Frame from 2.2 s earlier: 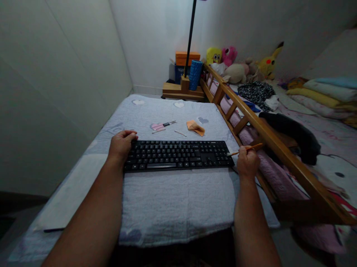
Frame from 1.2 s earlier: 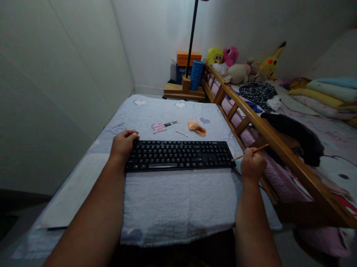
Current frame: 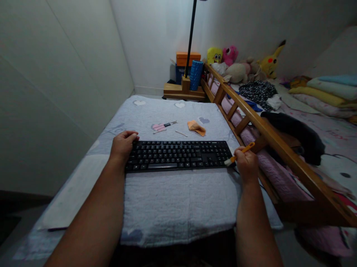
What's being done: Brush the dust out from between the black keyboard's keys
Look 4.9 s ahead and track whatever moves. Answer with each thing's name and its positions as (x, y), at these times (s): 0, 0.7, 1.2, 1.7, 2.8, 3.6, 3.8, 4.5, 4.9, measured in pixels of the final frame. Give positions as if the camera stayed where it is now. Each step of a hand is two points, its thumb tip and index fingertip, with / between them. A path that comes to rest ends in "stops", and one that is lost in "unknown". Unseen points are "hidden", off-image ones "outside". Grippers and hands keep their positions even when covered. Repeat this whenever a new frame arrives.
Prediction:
small orange-handled brush: (240, 154) (236, 154) (249, 153) (240, 152) (246, 153) (236, 152) (236, 153) (249, 152) (240, 153)
right hand: (238, 152)/(234, 156) (233, 151)/(231, 156) (247, 151)/(244, 153) (235, 149)/(234, 151) (241, 152)/(240, 149) (230, 152)/(233, 153) (229, 153)/(232, 153) (242, 152)/(242, 151) (235, 154)/(235, 154)

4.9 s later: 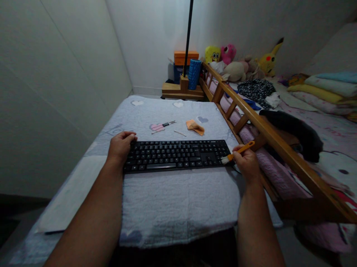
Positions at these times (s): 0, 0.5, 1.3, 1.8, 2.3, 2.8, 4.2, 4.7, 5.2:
small orange-handled brush: (238, 152) (251, 152) (243, 150) (240, 150) (252, 150) (249, 154) (241, 149) (250, 150) (248, 150)
right hand: (234, 153)/(233, 152) (246, 152)/(243, 151) (237, 149)/(235, 150) (235, 150)/(234, 151) (246, 150)/(243, 149) (247, 149)/(242, 154) (236, 148)/(235, 150) (245, 147)/(242, 149) (243, 148)/(241, 150)

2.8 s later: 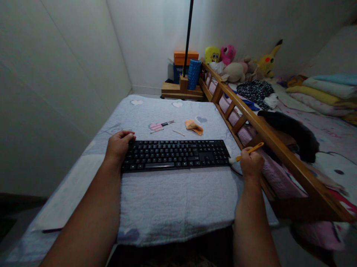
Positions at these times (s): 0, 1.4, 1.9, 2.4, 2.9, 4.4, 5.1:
small orange-handled brush: (247, 154) (239, 149) (248, 150) (246, 150) (247, 152) (230, 148) (232, 146)
right hand: (245, 149)/(240, 154) (234, 148)/(233, 150) (242, 147)/(240, 149) (240, 148)/(239, 150) (243, 150)/(241, 152) (226, 146)/(225, 150) (228, 144)/(226, 144)

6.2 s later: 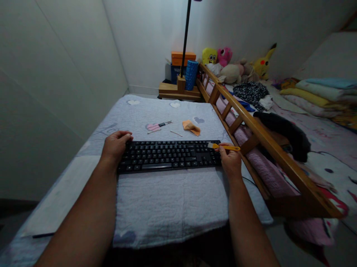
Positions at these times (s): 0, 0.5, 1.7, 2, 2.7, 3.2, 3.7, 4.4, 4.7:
small orange-handled brush: (224, 147) (235, 148) (230, 143) (217, 137) (218, 144) (217, 143) (218, 143) (218, 146) (212, 143)
right hand: (221, 146)/(219, 146) (232, 146)/(228, 149) (224, 141)/(223, 144) (213, 135)/(213, 139) (216, 142)/(214, 145) (215, 141)/(213, 144) (215, 141)/(214, 145) (215, 143)/(213, 147) (208, 142)/(207, 144)

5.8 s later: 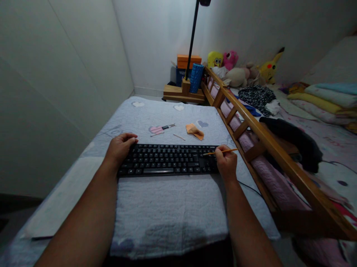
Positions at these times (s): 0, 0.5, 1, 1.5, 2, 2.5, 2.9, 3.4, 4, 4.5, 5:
small orange-handled brush: (220, 152) (213, 151) (213, 150) (215, 150) (216, 153) (217, 153) (213, 150) (215, 153) (215, 156) (215, 157) (220, 152)
right hand: (217, 149)/(215, 154) (210, 150)/(209, 154) (209, 149)/(208, 152) (211, 149)/(209, 151) (213, 151)/(213, 157) (214, 150)/(213, 156) (209, 148)/(208, 150) (212, 151)/(211, 157) (212, 153)/(212, 159) (212, 155)/(212, 161) (217, 150)/(216, 156)

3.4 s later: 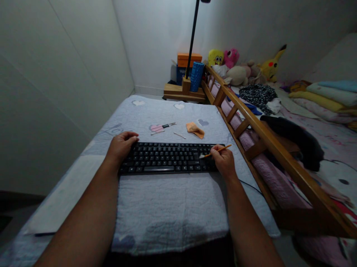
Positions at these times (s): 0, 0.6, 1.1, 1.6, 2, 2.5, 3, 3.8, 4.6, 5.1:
small orange-handled brush: (216, 151) (216, 154) (215, 156) (220, 151) (220, 158) (223, 159) (227, 160) (229, 159) (229, 161) (221, 161)
right hand: (213, 150)/(212, 155) (212, 151)/(213, 158) (212, 154)/(213, 159) (217, 148)/(216, 154) (217, 154)/(217, 162) (220, 157)/(218, 161) (222, 156)/(221, 164) (225, 156)/(223, 163) (225, 158)/(225, 165) (216, 159)/(215, 162)

